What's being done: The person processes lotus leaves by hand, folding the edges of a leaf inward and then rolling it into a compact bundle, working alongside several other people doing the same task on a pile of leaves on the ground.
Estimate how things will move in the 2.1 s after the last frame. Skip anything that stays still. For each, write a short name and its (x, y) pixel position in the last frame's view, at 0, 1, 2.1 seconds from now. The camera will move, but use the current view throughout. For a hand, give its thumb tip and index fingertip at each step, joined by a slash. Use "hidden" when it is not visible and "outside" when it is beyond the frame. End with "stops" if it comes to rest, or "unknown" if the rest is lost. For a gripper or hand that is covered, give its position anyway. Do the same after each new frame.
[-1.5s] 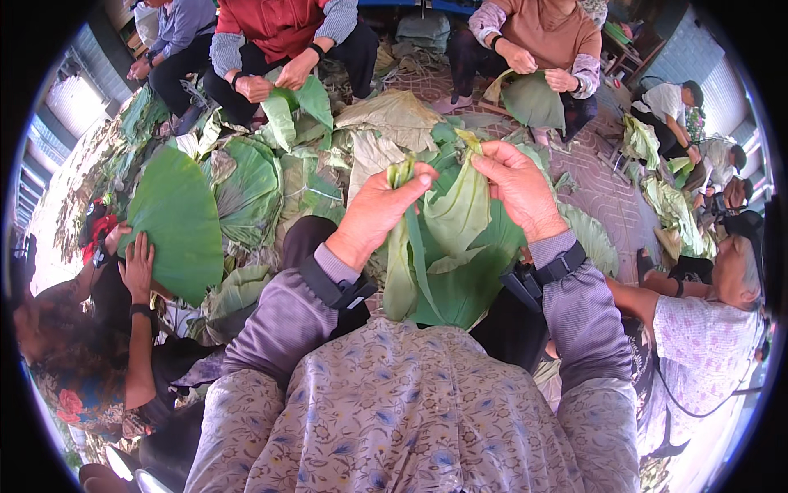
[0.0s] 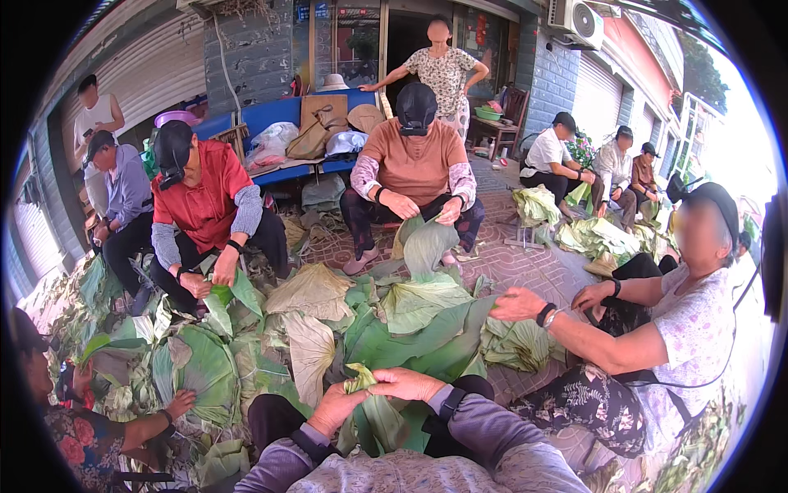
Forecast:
folded green lotus leaf: (357, 426) (282, 368) (248, 379)
pale yellow-green lotus leaf piece: (384, 417) (426, 335) (490, 322)
left hand: (368, 393)/(369, 388) (212, 354)/(215, 350) (180, 374)/(187, 367)
right hand: (371, 390)/(373, 390) (483, 305)/(482, 307) (491, 312)/(489, 312)

